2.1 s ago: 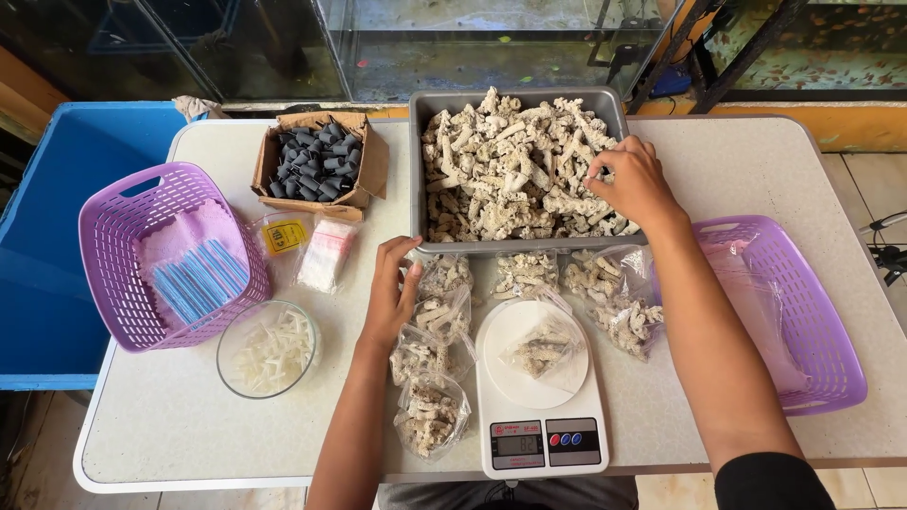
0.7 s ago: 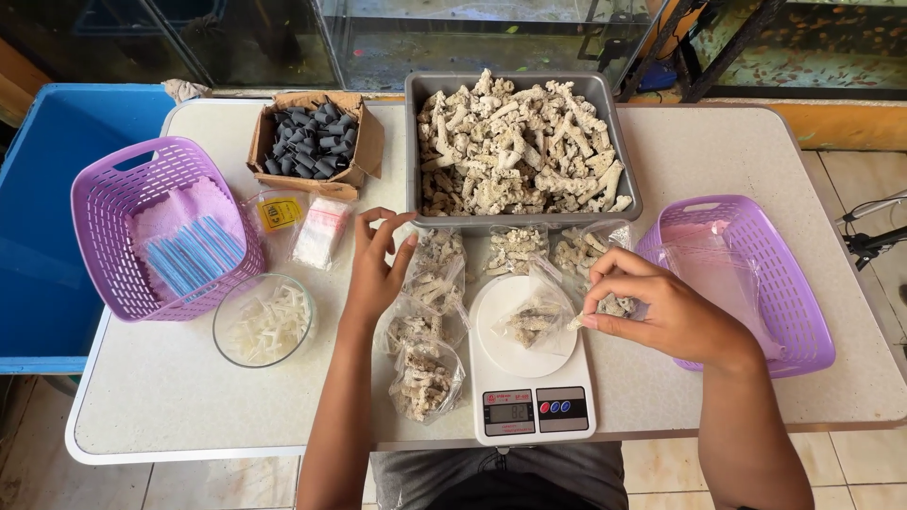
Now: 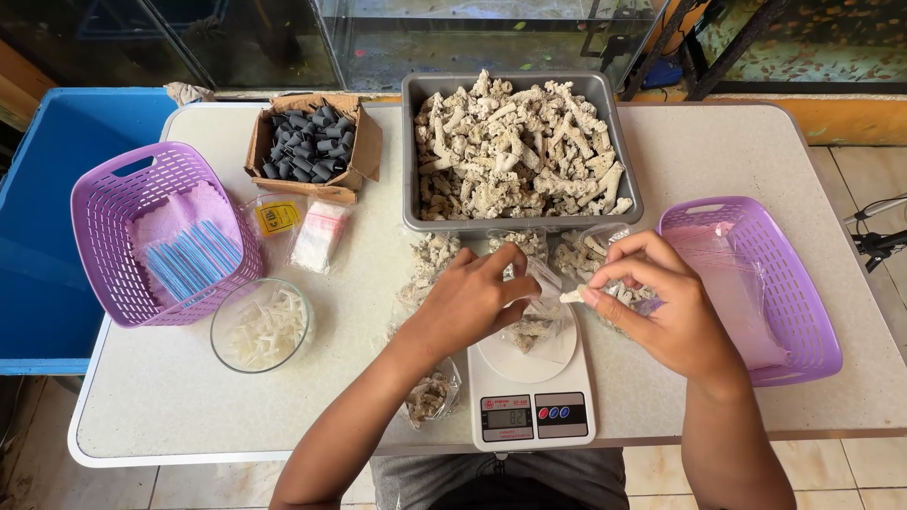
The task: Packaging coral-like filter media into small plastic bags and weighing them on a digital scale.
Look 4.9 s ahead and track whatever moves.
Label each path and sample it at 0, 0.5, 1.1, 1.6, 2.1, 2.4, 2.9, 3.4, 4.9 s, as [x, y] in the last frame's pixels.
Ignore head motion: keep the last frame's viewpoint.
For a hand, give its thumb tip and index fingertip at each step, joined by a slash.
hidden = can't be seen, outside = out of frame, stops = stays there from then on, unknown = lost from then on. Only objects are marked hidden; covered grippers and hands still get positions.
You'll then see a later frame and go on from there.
small white coral stick: [572, 296] [539, 315] hidden hidden hidden hidden hidden hidden hidden
small white coral fragment: hidden hidden hidden hidden hidden hidden hidden [582, 174] [553, 305]
left hand: [524, 305]/[533, 295] [507, 304]/[521, 293] [506, 301]/[519, 291] [494, 295]/[523, 288] [457, 230]/[467, 211] [424, 234]/[427, 212] [409, 227]/[418, 222] [410, 228]/[417, 223] [407, 229]/[410, 224]
right hand: [589, 295]/[592, 285] [546, 317]/[549, 314] [572, 320]/[566, 304] [572, 314]/[561, 305] [610, 191]/[609, 179] [606, 163]/[602, 155] [589, 171]/[587, 164] [585, 177]/[592, 173] [563, 310]/[560, 303]

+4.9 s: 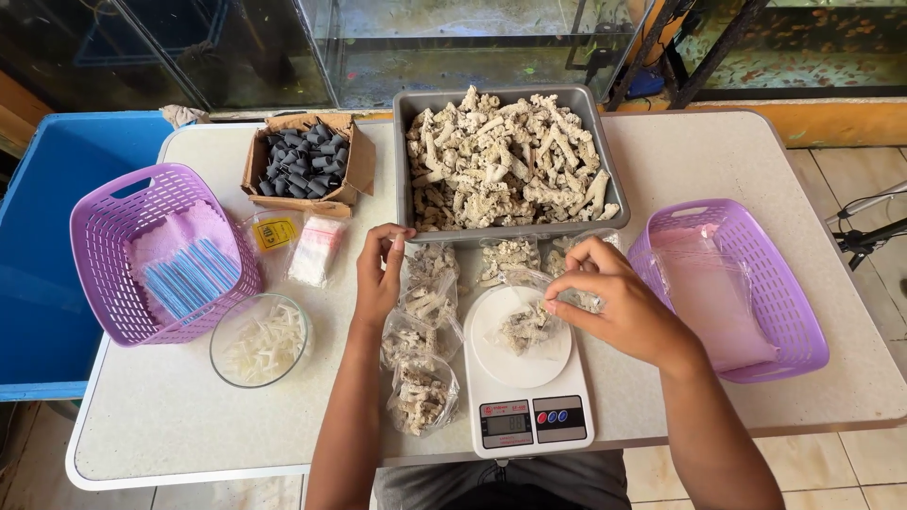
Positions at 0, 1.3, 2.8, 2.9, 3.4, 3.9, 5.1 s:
left hand: [402, 237]/[405, 233] [404, 240]/[406, 235] [415, 158]/[400, 149] [423, 157]/[405, 151] [552, 280]/[536, 266] [555, 299]/[529, 286] [508, 318]/[541, 305]
right hand: [555, 309]/[552, 302] [579, 311]/[571, 295] [630, 269]/[599, 264] [609, 296]/[578, 288] [596, 313]/[571, 301] [599, 312]/[572, 291] [567, 313]/[562, 294]

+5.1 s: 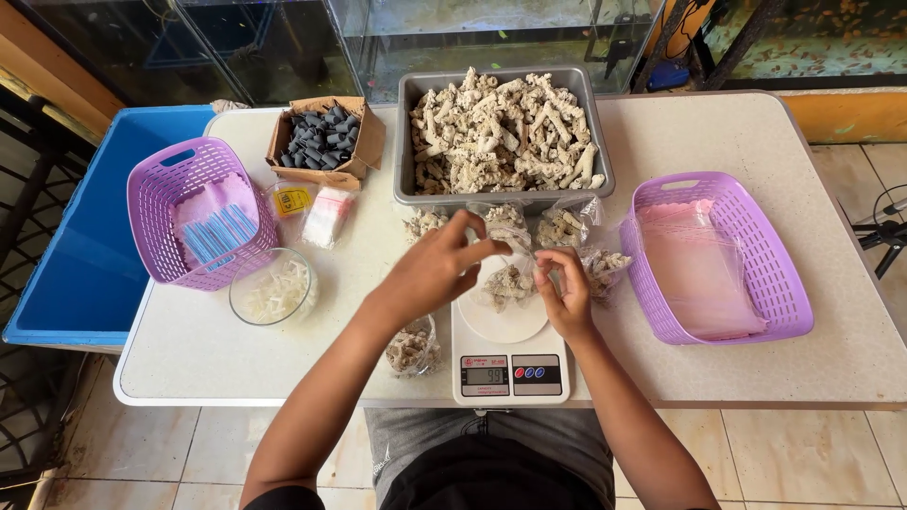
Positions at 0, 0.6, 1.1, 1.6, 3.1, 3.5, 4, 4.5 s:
left hand: [476, 267]/[503, 253] [479, 259]/[478, 259] [460, 254]/[494, 238] [444, 244]/[472, 208] [419, 173]/[420, 161] [413, 138]/[419, 135] [422, 122]/[419, 128] [435, 132]/[429, 126]
right hand: [539, 271]/[536, 254] [550, 258]/[549, 264] [556, 269]/[558, 246] [558, 275]/[558, 242] [568, 274]/[560, 247] stops

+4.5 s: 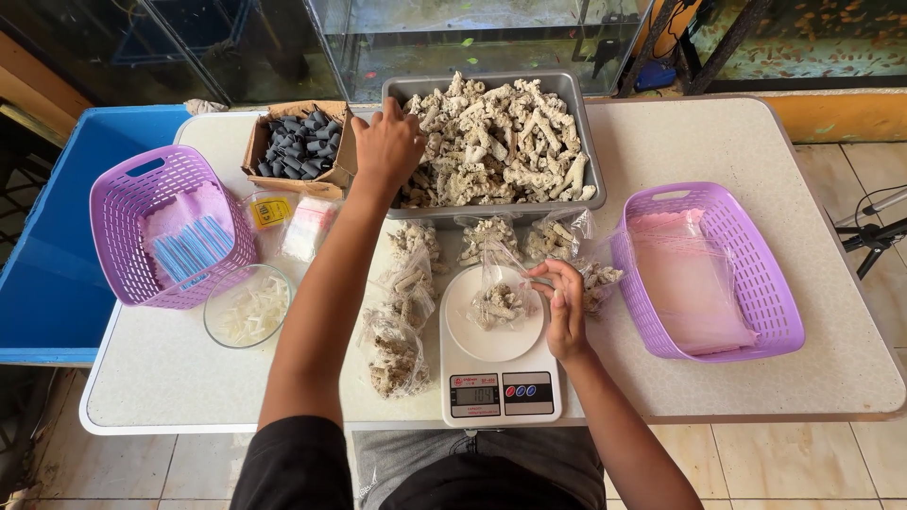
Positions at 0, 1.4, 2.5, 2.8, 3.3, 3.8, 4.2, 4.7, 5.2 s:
small white coral fragment: hidden hidden hidden hidden hidden [425, 120] [492, 172] hidden hidden
left hand: [417, 141]/[410, 135] [446, 183]/[439, 181] [413, 173]/[407, 163] [411, 153]/[414, 137] [430, 110]/[435, 106] [431, 118]/[412, 111] [497, 166]/[488, 162] [520, 287]/[516, 266] [508, 306]/[508, 285]

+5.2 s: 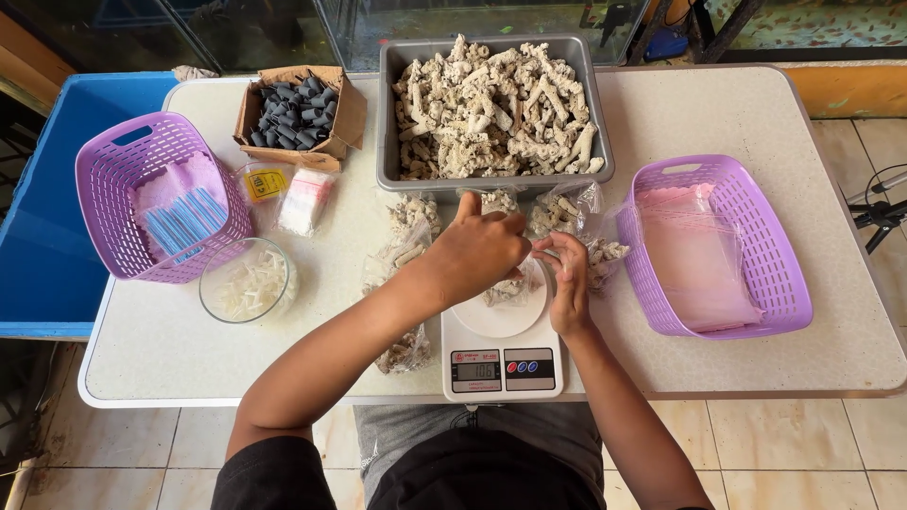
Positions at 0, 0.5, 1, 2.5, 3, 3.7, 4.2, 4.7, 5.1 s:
small white coral fragment: hidden hidden hidden hidden hidden hidden [451, 158] [516, 252] hidden
left hand: [512, 280]/[512, 259] [509, 265]/[511, 267] [525, 224]/[514, 202] [410, 130]/[406, 136] [407, 146]/[415, 154] [418, 142]/[427, 149] [467, 165]/[462, 161] [525, 265]/[518, 251] [515, 267]/[508, 255]

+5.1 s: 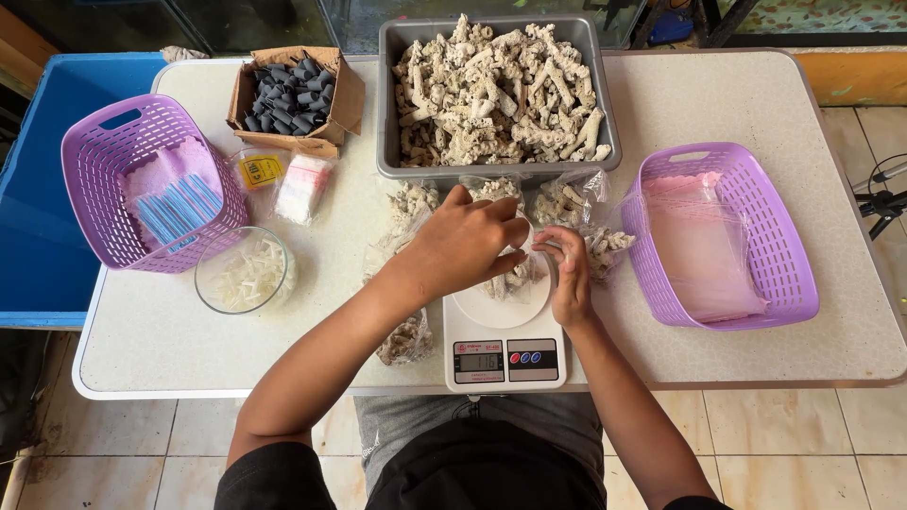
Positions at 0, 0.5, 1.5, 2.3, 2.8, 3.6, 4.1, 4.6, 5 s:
left hand: [519, 257]/[511, 244] [516, 260]/[512, 248] [407, 155]/[384, 158] [416, 131]/[413, 125] [413, 142]/[417, 145] stops

